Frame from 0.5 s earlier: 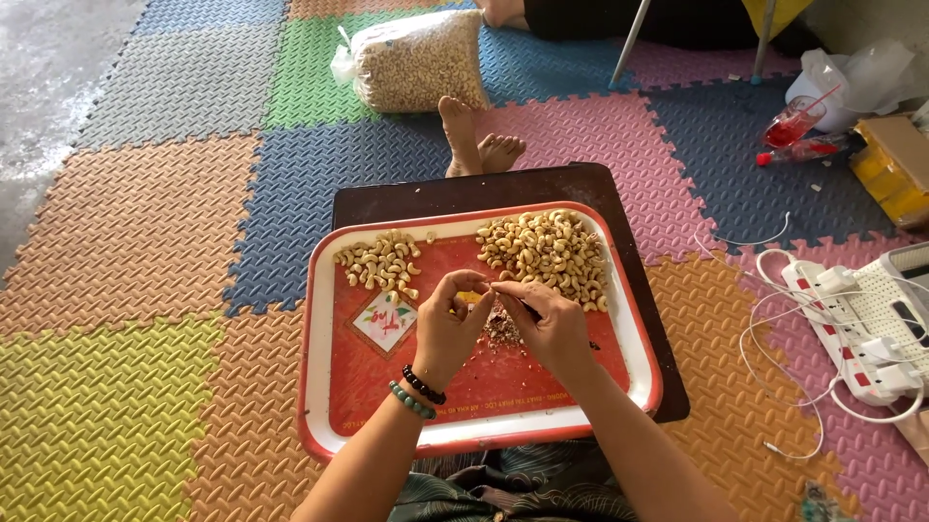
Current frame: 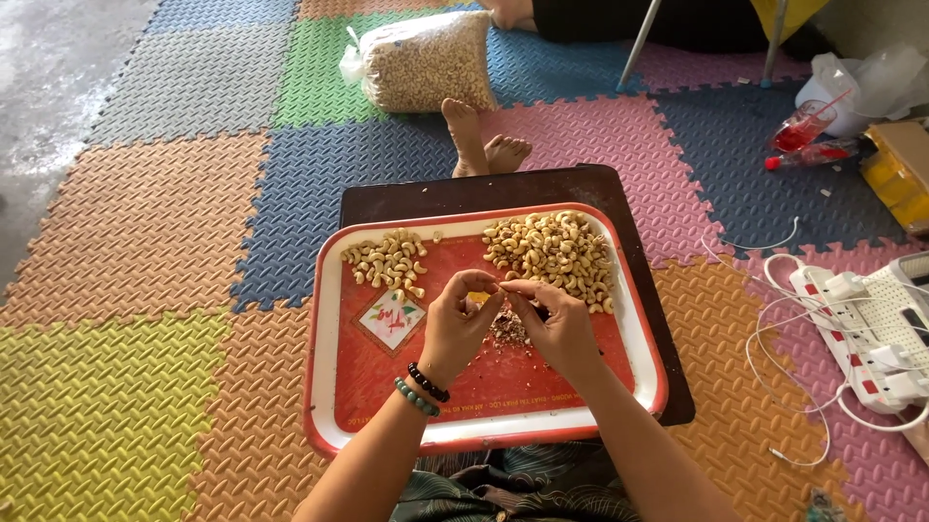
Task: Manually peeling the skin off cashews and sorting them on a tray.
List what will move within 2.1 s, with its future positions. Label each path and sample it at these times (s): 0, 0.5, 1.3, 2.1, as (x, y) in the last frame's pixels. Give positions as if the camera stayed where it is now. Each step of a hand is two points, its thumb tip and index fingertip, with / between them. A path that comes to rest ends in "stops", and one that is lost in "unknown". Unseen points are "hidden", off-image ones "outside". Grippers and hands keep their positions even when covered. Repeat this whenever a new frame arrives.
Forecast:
left hand: (500, 295)/(494, 279) (442, 265)/(437, 250) (477, 288)/(478, 273) (486, 292)/(491, 272)

